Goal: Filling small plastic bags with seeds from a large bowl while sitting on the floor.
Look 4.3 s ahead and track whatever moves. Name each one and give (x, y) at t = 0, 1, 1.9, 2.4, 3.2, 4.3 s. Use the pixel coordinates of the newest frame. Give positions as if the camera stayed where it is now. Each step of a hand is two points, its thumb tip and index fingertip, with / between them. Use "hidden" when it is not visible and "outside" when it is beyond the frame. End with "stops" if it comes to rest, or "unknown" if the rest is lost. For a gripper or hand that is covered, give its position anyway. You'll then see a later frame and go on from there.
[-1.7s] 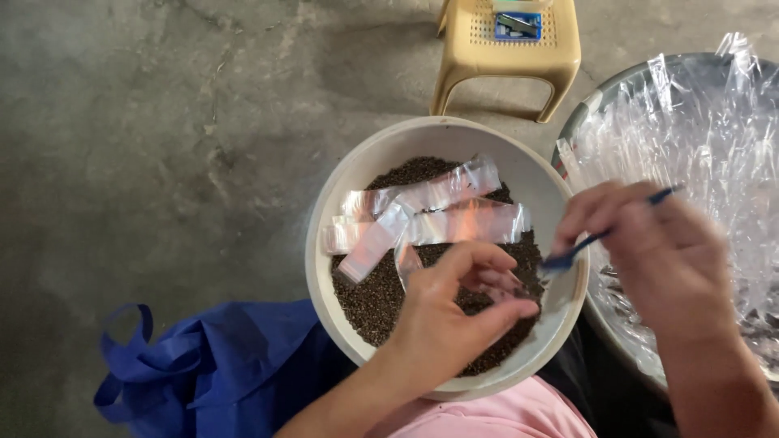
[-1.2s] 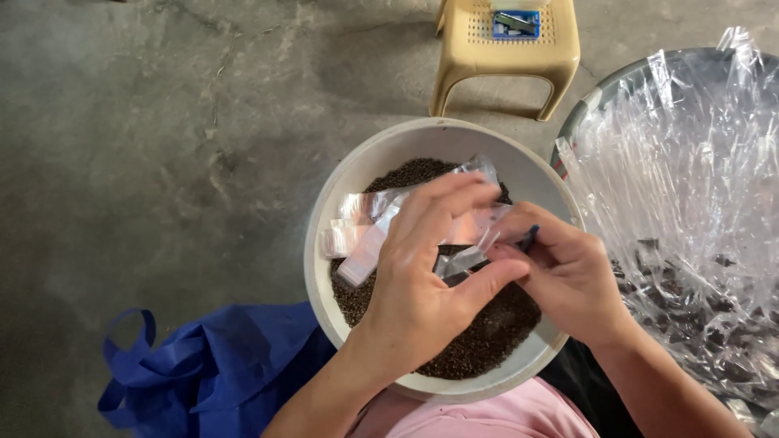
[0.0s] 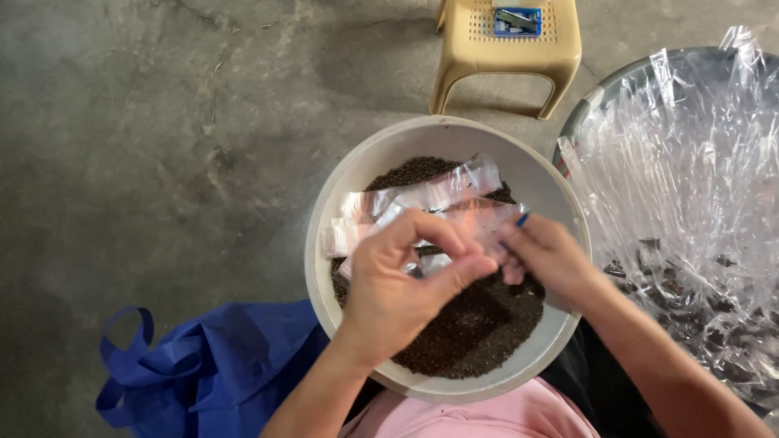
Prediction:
small blue plastic spoon: (516, 227) (655, 179) (524, 255) (529, 263) hidden (550, 263)
narrow clear plastic bag: (469, 249) (542, 252) (514, 219) (484, 249) (505, 256) (496, 267)
left hand: (488, 273)/(463, 258) (518, 240)/(515, 208) (527, 233)/(528, 219) (525, 252)/(529, 228) (504, 255)/(493, 225) (481, 273)/(480, 265)
right hand: (506, 230)/(501, 243) (685, 165)/(641, 171) (493, 267)/(495, 243) (504, 273)/(509, 244) (509, 278)/(517, 278) (525, 270)/(506, 269)

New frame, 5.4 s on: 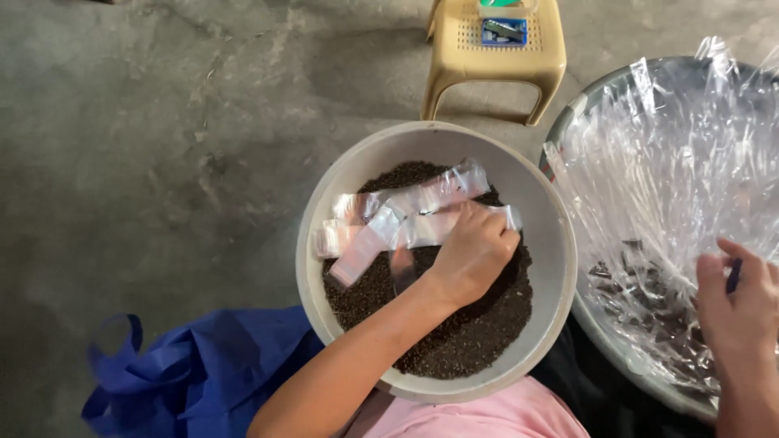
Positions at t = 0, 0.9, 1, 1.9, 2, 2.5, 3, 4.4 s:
small blue plastic spoon: (733, 277) (464, 254) (490, 251) (506, 240) (508, 239) (518, 233) (527, 270) (475, 245)
narrow clear plastic bag: (469, 221) (457, 283) (454, 279) (510, 247) (493, 258) (487, 265) (477, 279) (441, 303)
left hand: (506, 245)/(504, 242) (450, 309)/(406, 295) (463, 322)/(438, 311) (460, 272)/(470, 279) (428, 235)/(439, 226) (472, 272)/(487, 266) (478, 273)/(478, 265) (470, 332)/(431, 321)
right hand: (711, 264)/(724, 247) (464, 246)/(458, 264) (496, 221)/(479, 238) (621, 190)/(623, 201) (566, 252)/(565, 254) (487, 233)/(510, 229) (496, 278)/(486, 278) (461, 279)/(451, 259)

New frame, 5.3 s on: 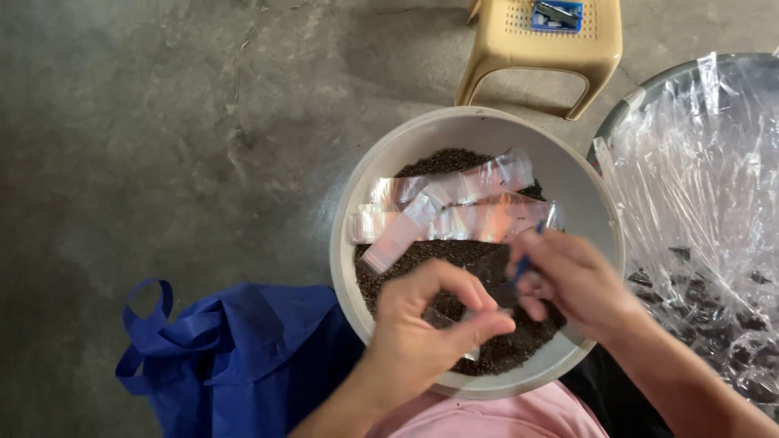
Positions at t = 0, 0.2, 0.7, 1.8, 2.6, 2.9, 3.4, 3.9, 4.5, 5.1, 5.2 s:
small blue plastic spoon: (523, 264) (551, 280) hidden (527, 314) (708, 302) (777, 297) (530, 264) (526, 280) (517, 301) (547, 317) (575, 295)
narrow clear plastic bag: (482, 328) (507, 323) (516, 292) (491, 304) (568, 253) hidden hidden hidden hidden hidden hidden
narrow clear plastic bag: hidden hidden hidden hidden hidden hidden (521, 245) (525, 251) (544, 254) (479, 240) (486, 231)
left hand: (503, 329)/(478, 312) (534, 338)/(516, 303) (558, 324)/(535, 281) (486, 306)/(490, 293) (451, 168)/(462, 170) (463, 219)/(463, 221) (518, 233)/(521, 212) (542, 229)/(536, 213) (568, 262)/(574, 243) (430, 180)/(432, 168) (462, 203)/(451, 198)
right hand: (532, 238)/(514, 258) (560, 263)/(546, 281) (505, 316)/(491, 269) (491, 325)/(493, 318) (597, 289)/(596, 289) (751, 284)/outside (531, 258)/(522, 248) (526, 270)/(517, 278) (530, 278)/(528, 295) (552, 309)/(528, 269) (590, 280)/(585, 226)

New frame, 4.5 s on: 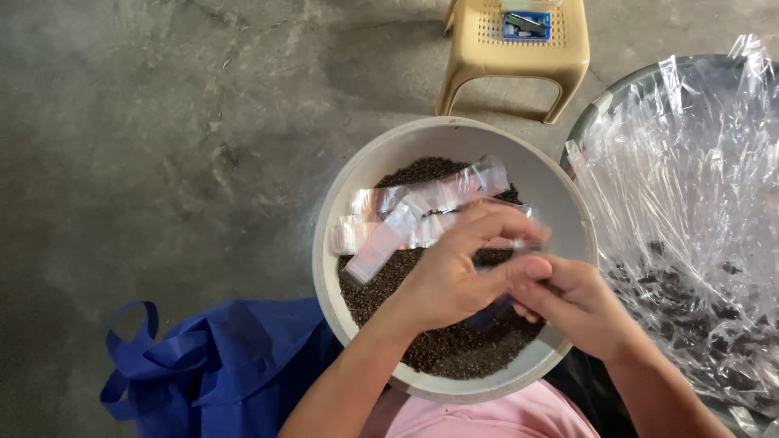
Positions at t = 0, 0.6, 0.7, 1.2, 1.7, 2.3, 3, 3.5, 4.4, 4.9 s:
small blue plastic spoon: (502, 303) (533, 316) (559, 294) (518, 243) (551, 252) (538, 237) (524, 219) (611, 242) (743, 275) (576, 239)
narrow clear plastic bag: (523, 255) (459, 244) (465, 235) (511, 303) (502, 314) (510, 279) (507, 242) (484, 288) hidden hidden
left hand: (543, 263)/(549, 244) (408, 187)/(410, 175) (440, 209)/(429, 203) (530, 373)/(477, 348) (527, 328)/(507, 306) (563, 327)/(534, 215) (483, 277)/(514, 265) (479, 269)/(474, 265) (511, 230)/(511, 234) (509, 234)/(518, 225)
right hand: (513, 279)/(512, 296) (538, 309)/(513, 270) (572, 279)/(566, 226) (517, 253)/(504, 251) (561, 218)/(541, 241) (506, 295)/(499, 281) (506, 229)/(504, 223) (517, 286)/(492, 286) (716, 262)/(745, 243) (579, 232)/(566, 203)

